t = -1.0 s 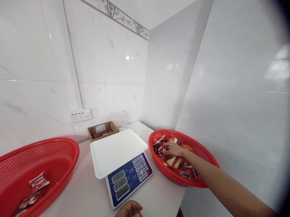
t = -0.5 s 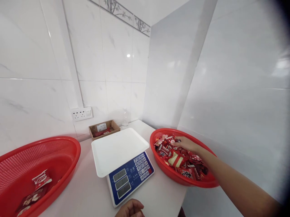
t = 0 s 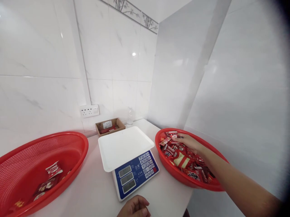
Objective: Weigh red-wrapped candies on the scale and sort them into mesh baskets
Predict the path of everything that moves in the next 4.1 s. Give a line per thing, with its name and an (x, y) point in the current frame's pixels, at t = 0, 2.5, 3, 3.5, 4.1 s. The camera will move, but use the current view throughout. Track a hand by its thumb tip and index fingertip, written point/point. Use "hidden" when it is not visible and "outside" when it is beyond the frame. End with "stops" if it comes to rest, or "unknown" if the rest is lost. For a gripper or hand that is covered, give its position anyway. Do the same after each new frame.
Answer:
long pink and white candy packet: hidden (165, 142) (167, 130) (137, 139) (130, 147)
right hand: (171, 138)/(170, 137) (167, 142)/(165, 140) (168, 133)/(166, 132) (137, 141)/(135, 135) (155, 137)/(152, 133)

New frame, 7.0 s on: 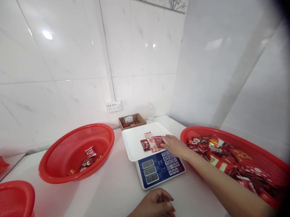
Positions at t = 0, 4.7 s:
bright red square candy packet: (159, 141) (153, 142)
left hand: (174, 207)/(171, 201) (172, 201)/(171, 200)
right hand: (161, 144)/(161, 137) (198, 136)/(196, 137)

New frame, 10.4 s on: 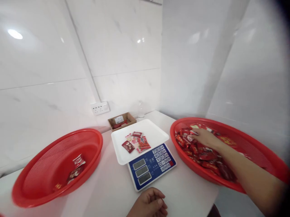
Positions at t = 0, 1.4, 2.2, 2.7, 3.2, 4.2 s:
red candy packet with white print: hidden (162, 198) (129, 150) (133, 149) (137, 147) (134, 148)
left hand: (163, 200)/(162, 198) (163, 203)/(168, 211) (131, 151)/(128, 153) (148, 146)/(141, 135) (140, 138)/(135, 131) (79, 190)/(74, 178)

